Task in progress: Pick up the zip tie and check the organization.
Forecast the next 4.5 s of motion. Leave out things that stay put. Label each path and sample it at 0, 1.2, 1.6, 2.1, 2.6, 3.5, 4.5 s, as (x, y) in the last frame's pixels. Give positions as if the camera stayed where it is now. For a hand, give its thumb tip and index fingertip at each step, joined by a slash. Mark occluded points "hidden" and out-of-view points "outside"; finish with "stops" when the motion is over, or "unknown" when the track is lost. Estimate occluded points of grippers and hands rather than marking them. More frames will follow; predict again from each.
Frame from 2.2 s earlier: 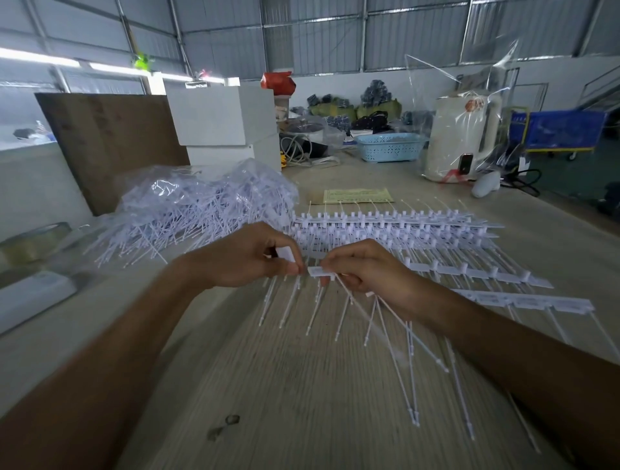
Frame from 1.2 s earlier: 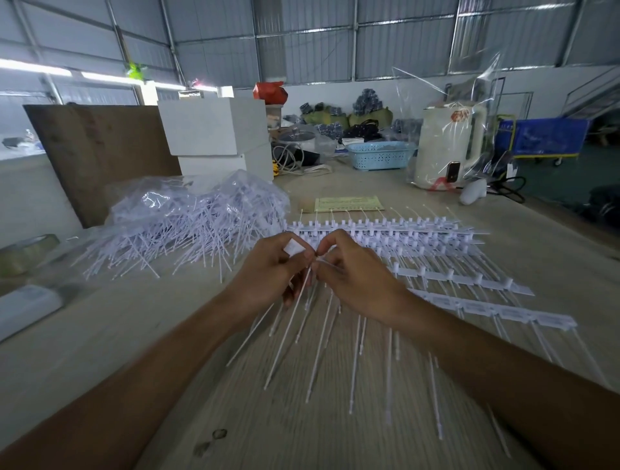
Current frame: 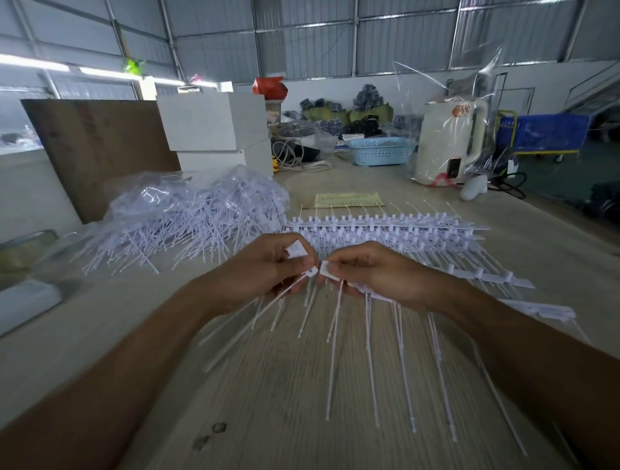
strip of white tag zip ties: (407, 303) (415, 305) (416, 306) (431, 287) (425, 309) (422, 312) (416, 297)
bunch of separated white zip ties: (296, 252) (302, 248) (299, 250) (292, 250) (301, 280) (315, 248) (316, 218)
left hand: (314, 259)/(314, 269) (319, 248)/(317, 260) (321, 245)/(314, 262) (316, 251)/(308, 264) (318, 283)/(305, 294) (333, 261)/(329, 231) (335, 228)/(325, 265)
right hand: (327, 266)/(323, 282) (324, 262)/(331, 252) (328, 271)/(338, 279) (324, 269)/(342, 277) (340, 310)/(336, 322) (326, 258)/(324, 266) (329, 243)/(330, 233)

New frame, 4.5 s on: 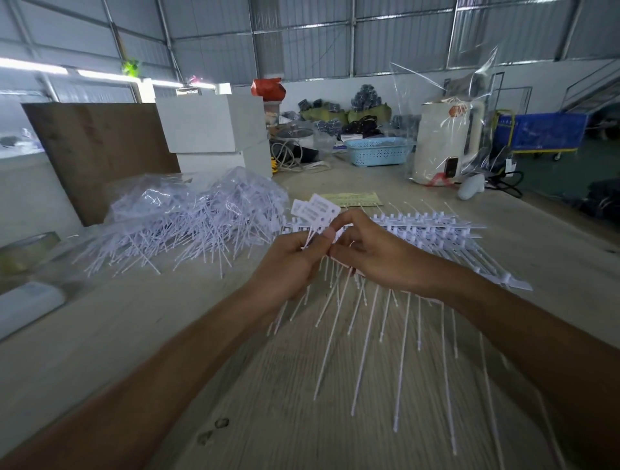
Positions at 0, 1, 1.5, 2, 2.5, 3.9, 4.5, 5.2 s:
strip of white tag zip ties: (412, 296) (417, 285) (417, 319) (417, 319) (436, 303) (413, 327) (414, 327) (416, 317)
bunch of separated white zip ties: (314, 219) (308, 217) (315, 217) (321, 217) (316, 220) (315, 211) (324, 217) (340, 218)
left hand: (333, 228)/(323, 265) (319, 238)/(315, 256) (339, 232)/(329, 261) (338, 228)/(330, 261) (330, 239)/(318, 265) (334, 234)/(316, 273) (348, 240)/(327, 271) (341, 240)/(333, 272)
right hand: (327, 243)/(328, 233) (347, 257)/(353, 271) (349, 253)/(354, 263) (353, 255)/(356, 259) (373, 258)/(362, 268) (353, 267)/(361, 281) (360, 257)/(370, 264) (363, 250)/(364, 251)

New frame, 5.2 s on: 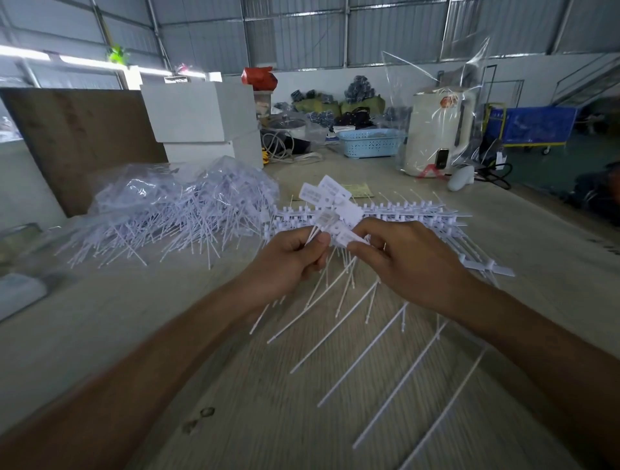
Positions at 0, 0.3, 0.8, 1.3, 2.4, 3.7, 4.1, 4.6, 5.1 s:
strip of white tag zip ties: (402, 306) (411, 288) (395, 299) (388, 299) (404, 290) (364, 298) (364, 276) (379, 284) (380, 282)
bunch of separated white zip ties: (327, 207) (331, 210) (328, 208) (319, 203) (333, 219) (309, 202) (319, 211) (335, 221) (336, 229)
left hand: (328, 230)/(320, 262) (323, 233)/(312, 259) (340, 233)/(340, 261) (332, 225)/(329, 260) (329, 235)/(325, 256) (324, 227)/(309, 258) (332, 240)/(331, 256) (322, 241)/(311, 269) (320, 245)/(318, 268)
right hand: (351, 240)/(352, 241) (364, 246)/(349, 251) (343, 260)/(337, 241) (338, 254)/(341, 246) (356, 263)/(357, 269) (341, 259)/(357, 269) (347, 236)/(359, 249) (347, 254)/(348, 261) (358, 268)/(354, 277)

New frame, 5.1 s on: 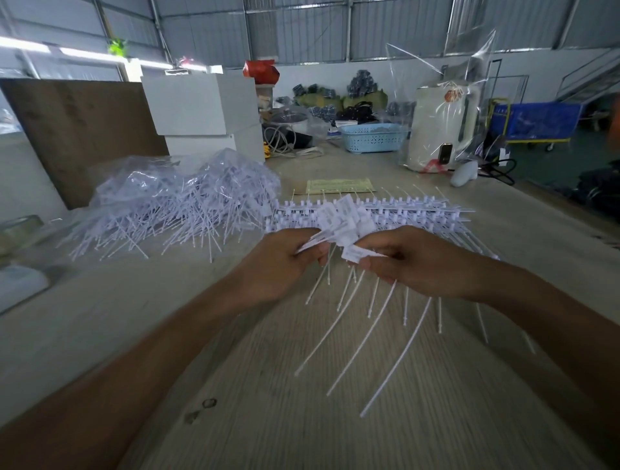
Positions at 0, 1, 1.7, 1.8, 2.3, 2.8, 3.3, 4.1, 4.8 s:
strip of white tag zip ties: (383, 276) (354, 270) (355, 251) (354, 248) (341, 258) (349, 257) (334, 248) (348, 238) (346, 245)
bunch of separated white zip ties: (339, 223) (333, 204) (331, 207) (332, 207) (320, 202) (323, 208) (315, 191) (325, 197) (331, 207)
left hand: (322, 238)/(320, 261) (337, 228)/(324, 261) (347, 241)/(347, 257) (343, 241)/(338, 257) (314, 223)/(319, 237) (319, 233)/(313, 256) (322, 217)/(313, 246) (345, 237)/(331, 257) (334, 244)/(330, 264)
right hand: (360, 262)/(357, 271) (339, 256)/(352, 276) (340, 246)/(346, 261) (340, 247)/(342, 255) (343, 264)/(347, 281) (343, 254)/(345, 269) (335, 255)/(328, 270) (346, 237)/(371, 265) (337, 244)/(357, 274)

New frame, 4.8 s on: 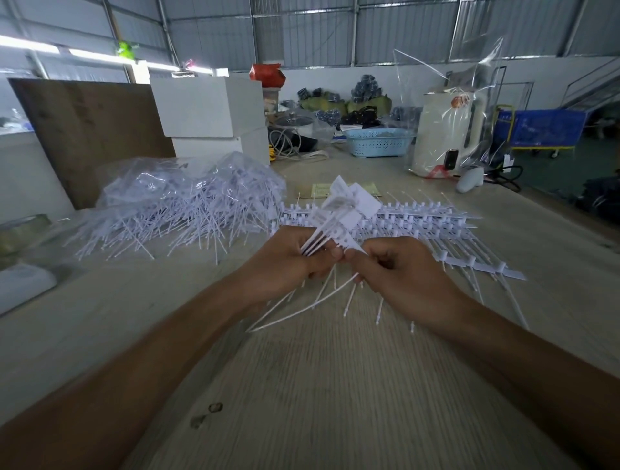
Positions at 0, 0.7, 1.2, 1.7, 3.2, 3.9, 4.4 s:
strip of white tag zip ties: (354, 249) (370, 266) (377, 271) (391, 291) (521, 140) (366, 223) hidden
bunch of separated white zip ties: (339, 211) (359, 228) (364, 233) (364, 233) (332, 200) (340, 196) (334, 191)
strip of white tag zip ties: (448, 261) (448, 261) (448, 261) (448, 261) (426, 260) (487, 280) (446, 267)
left hand: (342, 248)/(337, 268) (349, 255)/(352, 277) (348, 262)/(349, 282) (343, 269)/(348, 285) (331, 228)/(336, 252) (344, 220)/(353, 244) (331, 199)/(334, 221)
right hand: (345, 248)/(364, 279) (356, 255)/(377, 286) (362, 267)/(398, 283) (372, 257)/(404, 264) (535, 115)/(501, 157) (359, 233)/(363, 223) (345, 241)/(350, 217)

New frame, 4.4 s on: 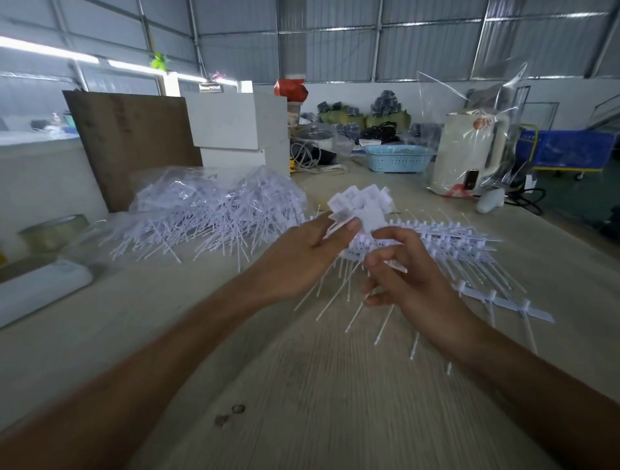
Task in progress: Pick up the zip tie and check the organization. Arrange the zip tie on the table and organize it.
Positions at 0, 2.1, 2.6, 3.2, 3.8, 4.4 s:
strip of white tag zip ties: (465, 290) (465, 290) (465, 290) (465, 290) (415, 270) (422, 260)
clear plastic bag of zip ties: (211, 211) (201, 199) (200, 200) (207, 207) stops
left hand: (356, 217)/(356, 238) (193, 191)/(193, 203) unknown
right hand: (366, 258)/(372, 235) (251, 177)/(239, 159) (259, 194)/(244, 174) (306, 234)/(297, 201) (463, 290)/(459, 287) (483, 265)/(477, 270)

